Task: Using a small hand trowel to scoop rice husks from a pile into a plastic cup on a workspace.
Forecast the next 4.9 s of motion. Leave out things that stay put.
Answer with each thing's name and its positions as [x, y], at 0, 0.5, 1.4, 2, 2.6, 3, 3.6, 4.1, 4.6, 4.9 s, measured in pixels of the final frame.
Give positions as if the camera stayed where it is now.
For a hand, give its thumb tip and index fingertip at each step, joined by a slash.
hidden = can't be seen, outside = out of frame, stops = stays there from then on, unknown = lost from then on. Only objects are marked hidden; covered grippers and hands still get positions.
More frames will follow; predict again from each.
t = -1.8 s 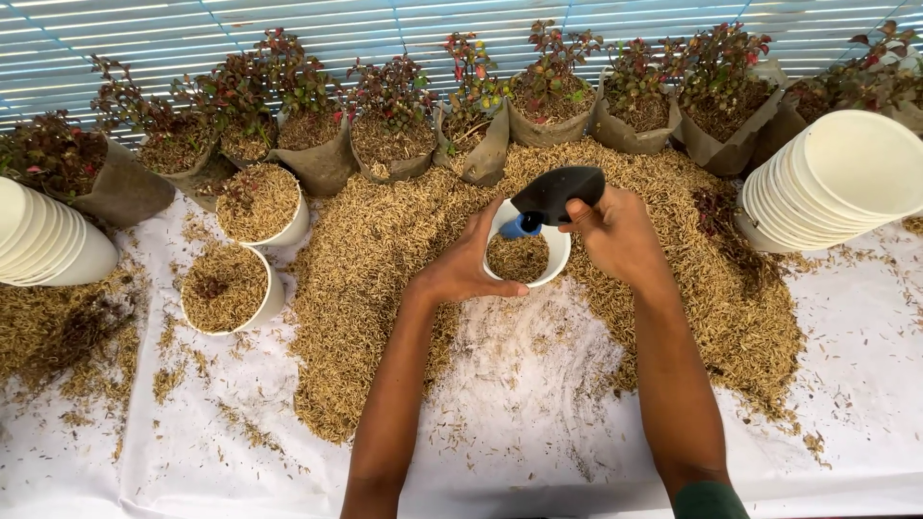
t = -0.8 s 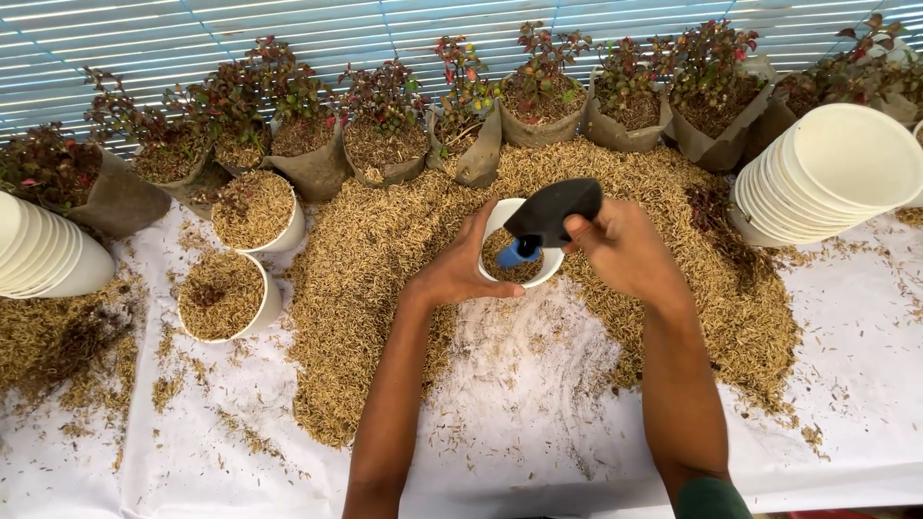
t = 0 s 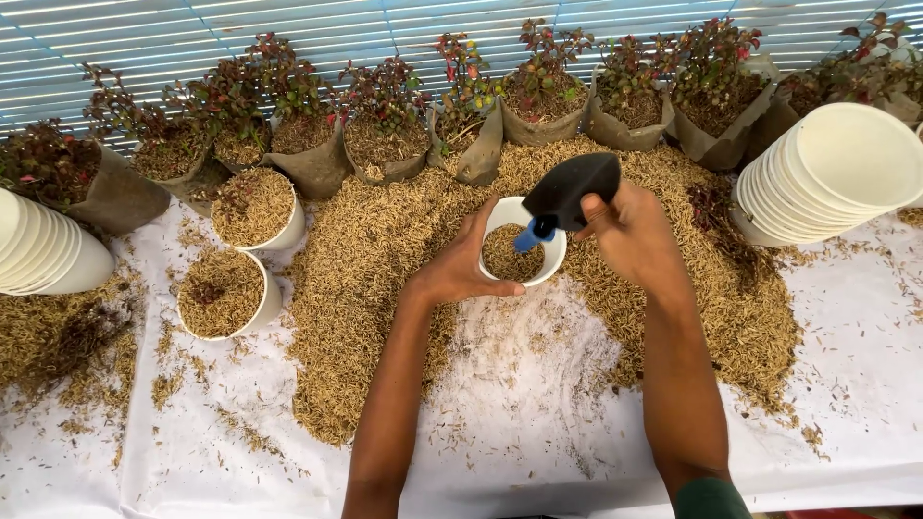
small hand trowel with black blade and blue handle: [557, 206] [544, 203] [522, 229] [538, 200] [532, 221] [540, 201] [533, 215] [551, 202] [538, 207] [527, 218]
right hand: [586, 195]/[570, 208] [568, 195]/[551, 207] [553, 217]/[534, 221] [567, 202]/[545, 201] [566, 215]/[548, 220] [572, 190]/[558, 202] [564, 209]/[547, 216] [578, 196]/[562, 208] [566, 200]/[541, 205] [556, 218]/[532, 222]

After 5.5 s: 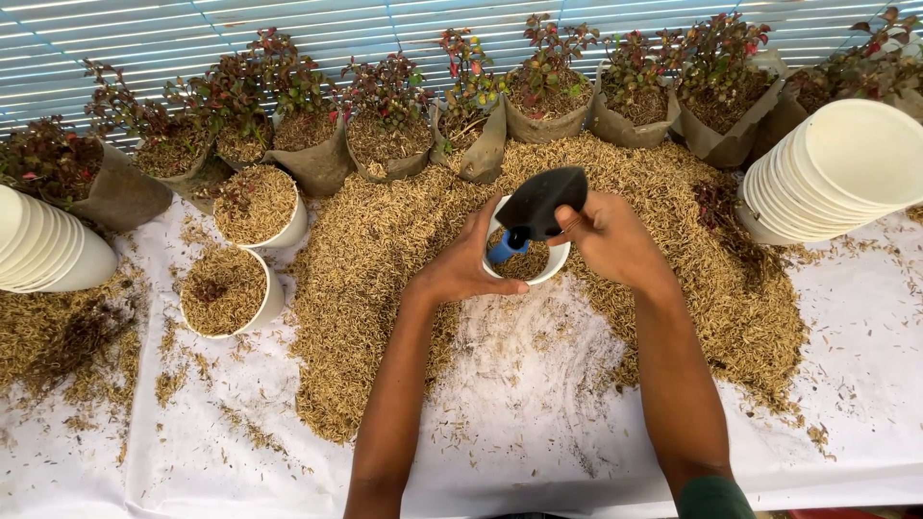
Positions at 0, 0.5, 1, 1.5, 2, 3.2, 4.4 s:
small hand trowel with black blade and blue handle: [532, 216] [558, 199] [562, 207] [564, 215] [562, 221] [529, 215] [634, 169]
right hand: [561, 211]/[538, 220] [585, 193]/[573, 206] [589, 202]/[575, 217] [593, 215]/[572, 217] [591, 217]/[574, 231] [519, 232]/[514, 225] [594, 228]/[587, 214]

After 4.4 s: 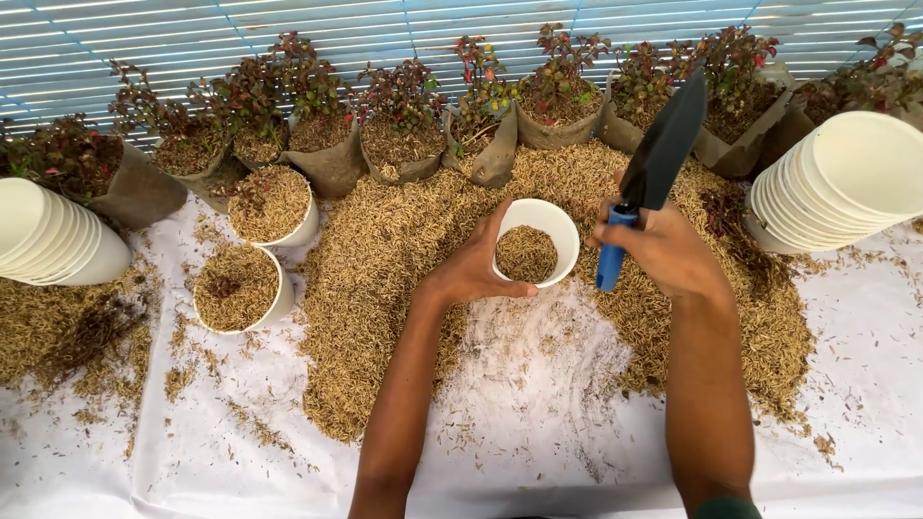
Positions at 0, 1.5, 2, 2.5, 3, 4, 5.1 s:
small hand trowel with black blade and blue handle: [645, 176] [638, 297] [613, 263] [620, 336] [606, 304] [581, 146] [572, 193]
right hand: [604, 233]/[598, 219] [651, 341]/[650, 305] [628, 311]/[625, 271] [632, 380]/[633, 344] [613, 334]/[615, 301] [591, 213]/[601, 168] [559, 215]/[559, 218]

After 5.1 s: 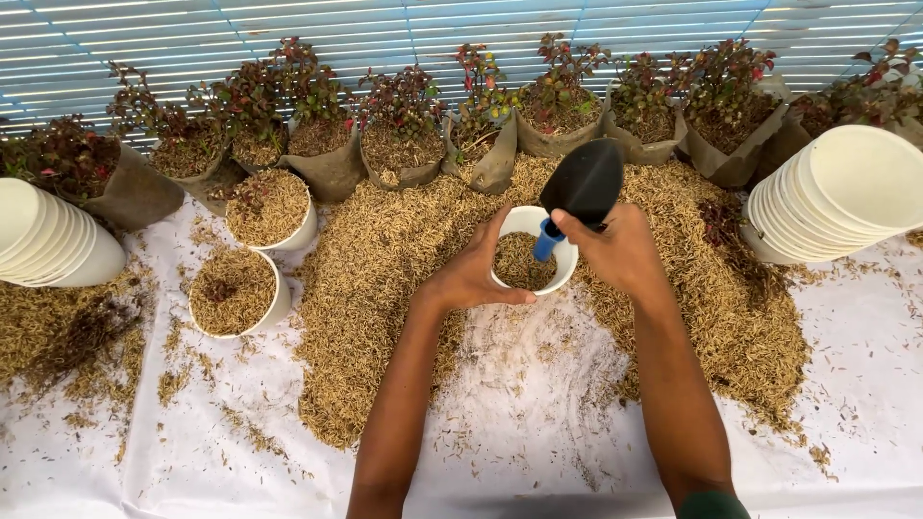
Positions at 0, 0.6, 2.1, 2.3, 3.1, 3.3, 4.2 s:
small hand trowel with black blade and blue handle: [571, 200] [569, 207] [550, 213] [553, 215] [557, 217] stops
right hand: [558, 222]/[557, 225] [565, 223]/[558, 219] [561, 220]/[545, 224] [571, 226]/[559, 231] [580, 225]/[566, 220] [591, 214]/[581, 214] [583, 219]/[576, 229]

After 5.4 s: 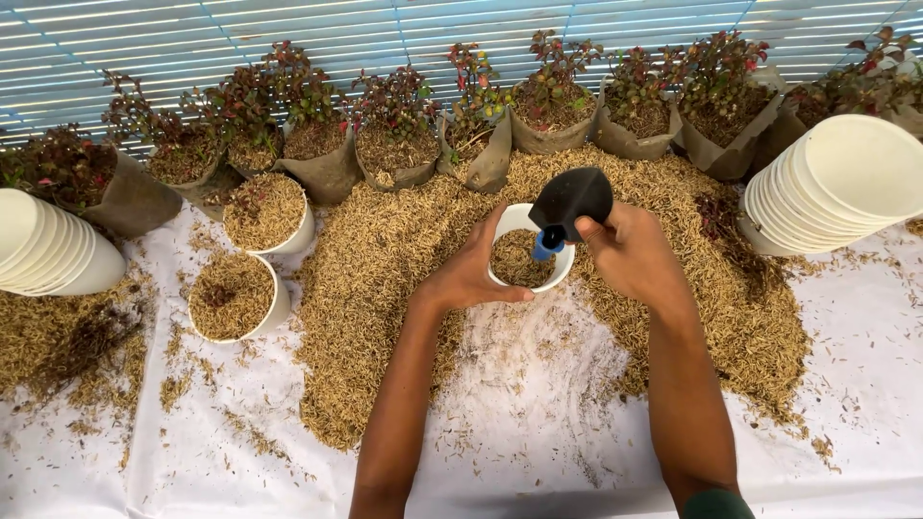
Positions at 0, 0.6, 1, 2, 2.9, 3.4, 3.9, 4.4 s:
small hand trowel with black blade and blue handle: [564, 216] [565, 206] [563, 213] [540, 227] [541, 217] [541, 221] [553, 215] [545, 216]
right hand: [583, 220]/[572, 237] [583, 215]/[577, 234] [585, 221]/[576, 232] [557, 235]/[540, 242] [560, 220]/[544, 228] [558, 224]/[549, 239] [570, 219]/[557, 237] [560, 221]/[551, 239]

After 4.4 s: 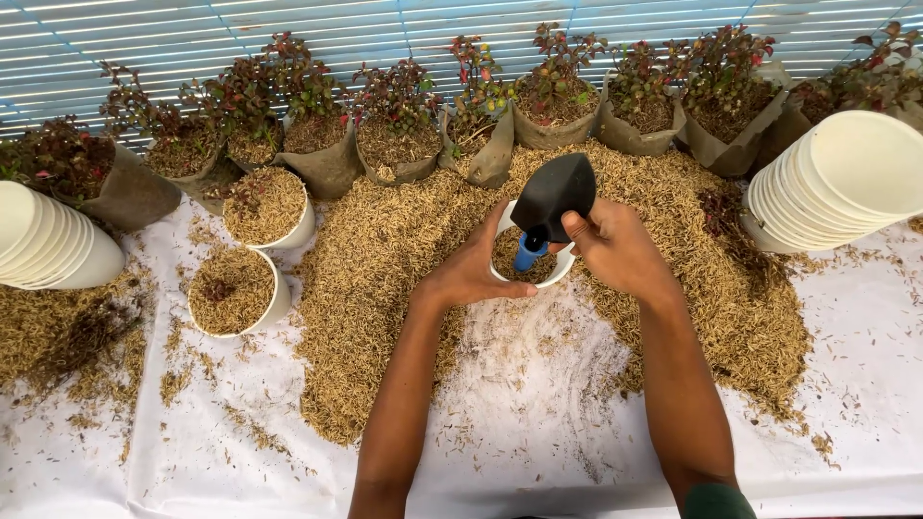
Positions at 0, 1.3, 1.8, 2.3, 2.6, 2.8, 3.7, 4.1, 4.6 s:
small hand trowel with black blade and blue handle: [547, 213] [545, 208] [567, 207] [540, 208] [549, 204] [539, 209] [607, 190] [621, 177] [634, 259]
right hand: [562, 218]/[552, 236] [566, 221]/[556, 227] [588, 209]/[576, 219] [556, 219]/[545, 227] [545, 232]/[541, 244] [537, 239]/[538, 247] [617, 173]/[602, 183] [633, 204]/[613, 192] [648, 307]/[634, 314]

